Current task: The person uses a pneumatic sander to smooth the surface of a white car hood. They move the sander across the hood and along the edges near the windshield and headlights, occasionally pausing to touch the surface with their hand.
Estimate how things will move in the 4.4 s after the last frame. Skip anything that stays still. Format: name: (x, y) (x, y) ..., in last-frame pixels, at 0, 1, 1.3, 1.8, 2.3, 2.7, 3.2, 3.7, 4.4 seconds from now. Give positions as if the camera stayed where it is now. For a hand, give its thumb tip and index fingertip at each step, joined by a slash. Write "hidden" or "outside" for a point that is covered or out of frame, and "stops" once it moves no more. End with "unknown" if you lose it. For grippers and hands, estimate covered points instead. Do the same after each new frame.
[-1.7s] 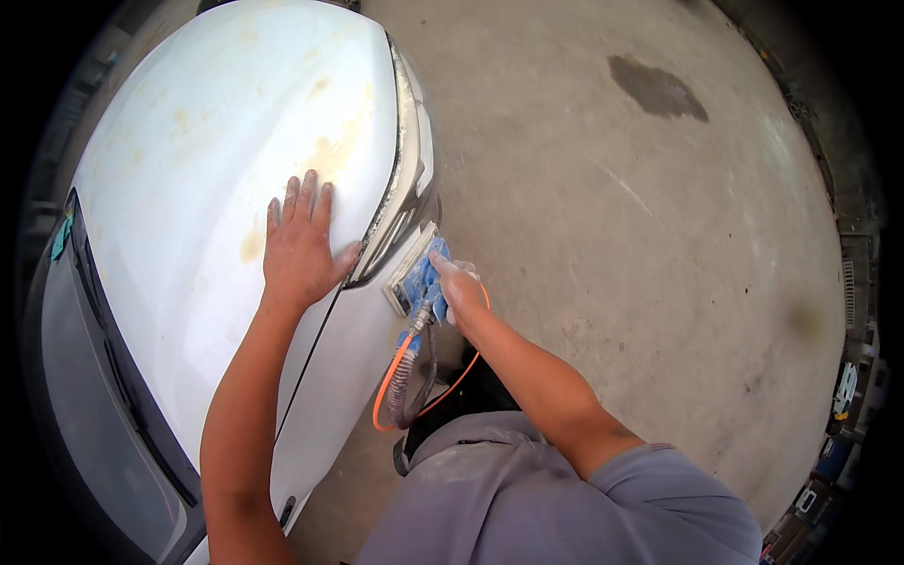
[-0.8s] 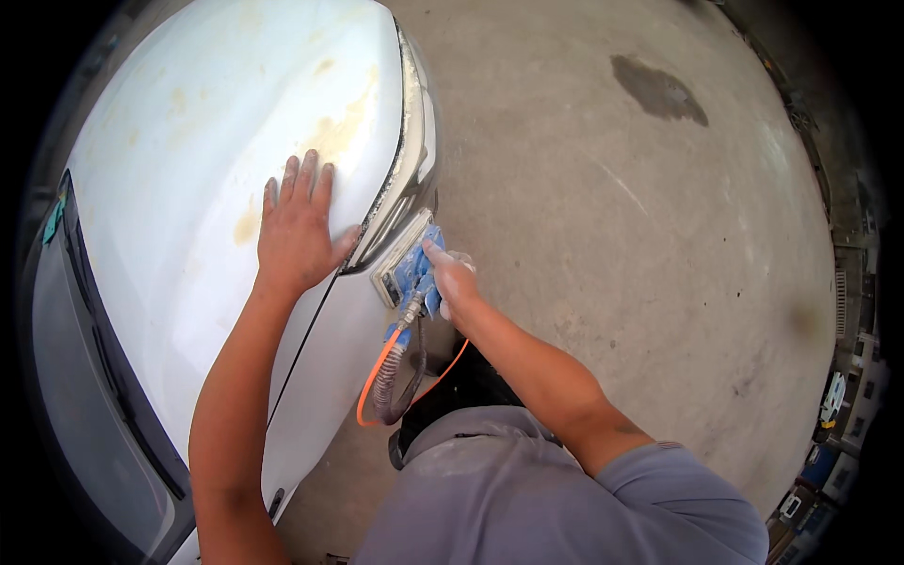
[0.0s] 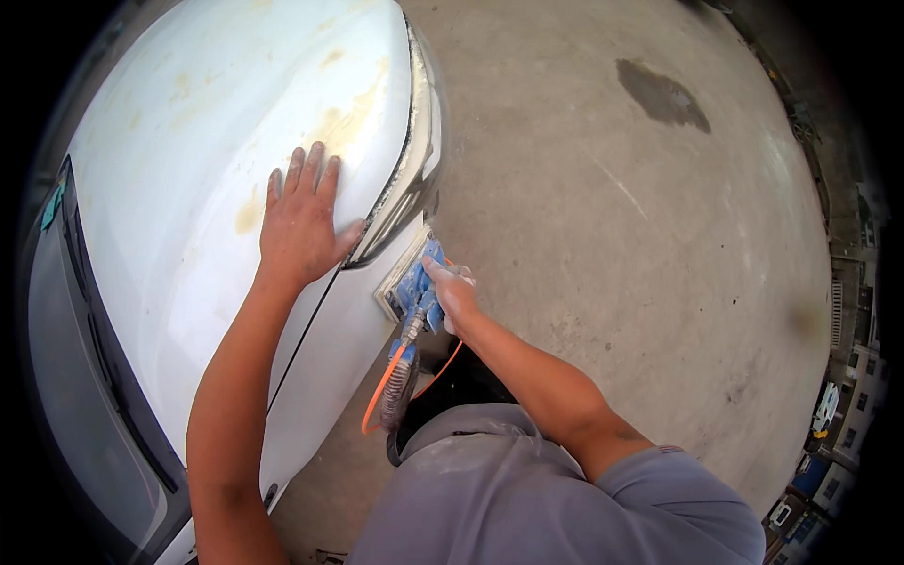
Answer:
blue pneumatic sander: (412, 278) (417, 270) (429, 262) (415, 278) (429, 273) (431, 277) (449, 254) (429, 339) (447, 364)
right hand: (426, 257)/(437, 271) (432, 252)/(443, 266) (439, 247)/(450, 258) (428, 264)/(445, 271) (432, 261)/(446, 269) (435, 269)/(457, 272) (457, 246)/(475, 245) (425, 347)/(452, 330) (432, 386)/(454, 360)

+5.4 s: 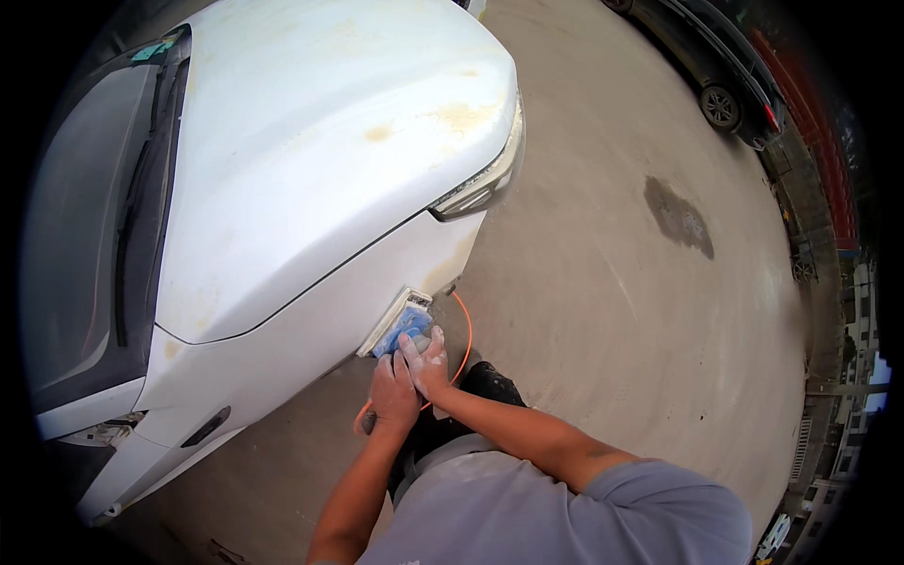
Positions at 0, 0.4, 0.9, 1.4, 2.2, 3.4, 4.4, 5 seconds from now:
blue pneumatic sander: (398, 326) (472, 283) (451, 313) (454, 366) (499, 299) (539, 275) (537, 273) (536, 291)
left hand: (417, 373)/(403, 353) (493, 314)/(485, 291) (471, 339)/(451, 336) (466, 357)/(455, 385) (505, 294)/(502, 317) (542, 266)/(540, 287) (542, 266)/(539, 288) (540, 283)/(536, 307)
right hand: (404, 338)/(437, 327) (488, 280)/(492, 286) (462, 333)/(474, 326) (460, 297)/(469, 279) (462, 214)/(445, 199) (507, 225)/(484, 212) (505, 223)/(483, 209) (514, 229)/(492, 218)

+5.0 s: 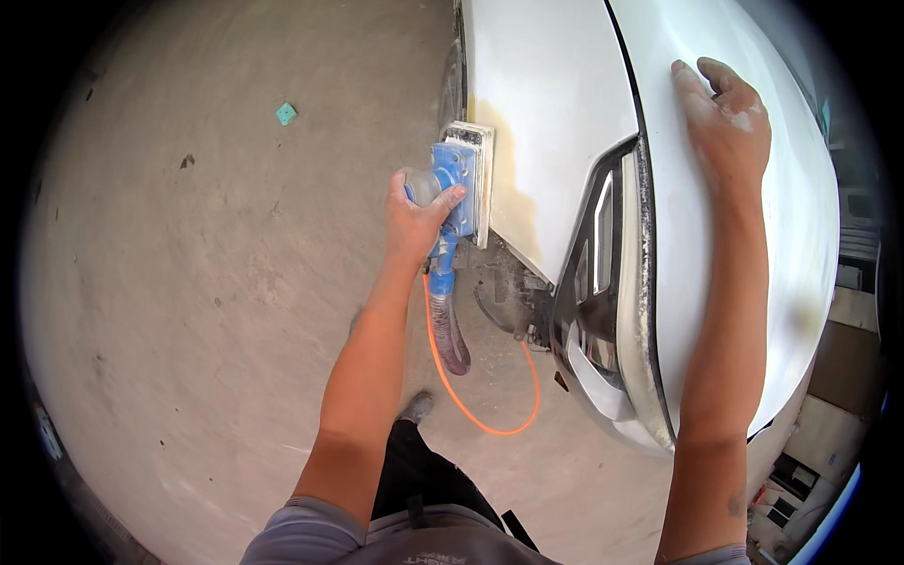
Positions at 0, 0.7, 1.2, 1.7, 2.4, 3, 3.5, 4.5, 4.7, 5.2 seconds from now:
blue pneumatic sander: (456, 185) (436, 129) (440, 227) (453, 127) (451, 82) (466, 114) (497, 176) (529, 71) (560, 124) (563, 150)
left hand: (470, 193)/(424, 178) (439, 131)/(395, 121) (445, 239)/(404, 219) (458, 123)/(410, 115) (456, 63)/(415, 72) (477, 105)/(428, 105) (505, 179)/(448, 157) (538, 65)/(481, 62) (572, 119)/(511, 102) (573, 148)/(513, 125)
right hand: (684, 70)/(703, 66) (659, 64)/(686, 66) (658, 70)/(687, 74) (675, 49)/(697, 53) (692, 49)/(708, 55) (708, 48)/(719, 55) (720, 43)/(730, 51) (769, 58)/(767, 61) (779, 62)/(775, 67) (768, 72)/(766, 79)

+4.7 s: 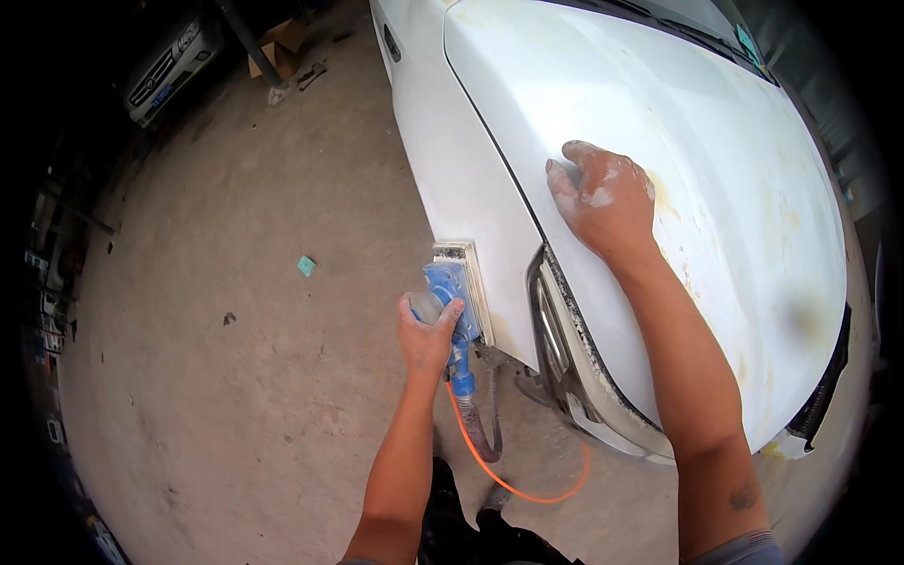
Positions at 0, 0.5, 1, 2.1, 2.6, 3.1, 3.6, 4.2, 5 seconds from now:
blue pneumatic sander: (451, 295) (462, 309) (460, 312) (459, 339) (457, 348) (450, 321) (444, 317) (436, 323) (419, 282)
left hand: (453, 293)/(418, 291) (463, 309)/(427, 303) (463, 312)/(426, 306) (468, 346)/(428, 337) (463, 348)/(425, 341) (453, 320)/(418, 319) (445, 313)/(410, 310) (441, 323)/(410, 321) (423, 284)/(388, 283)
right hand: (560, 165)/(570, 160) (559, 179)/(570, 177) (555, 185)/(566, 176) (543, 195)/(556, 182) (528, 203)/(543, 186) (536, 186)/(553, 171) (530, 194)/(547, 177) (521, 201)/(539, 185) (525, 182)/(543, 165)

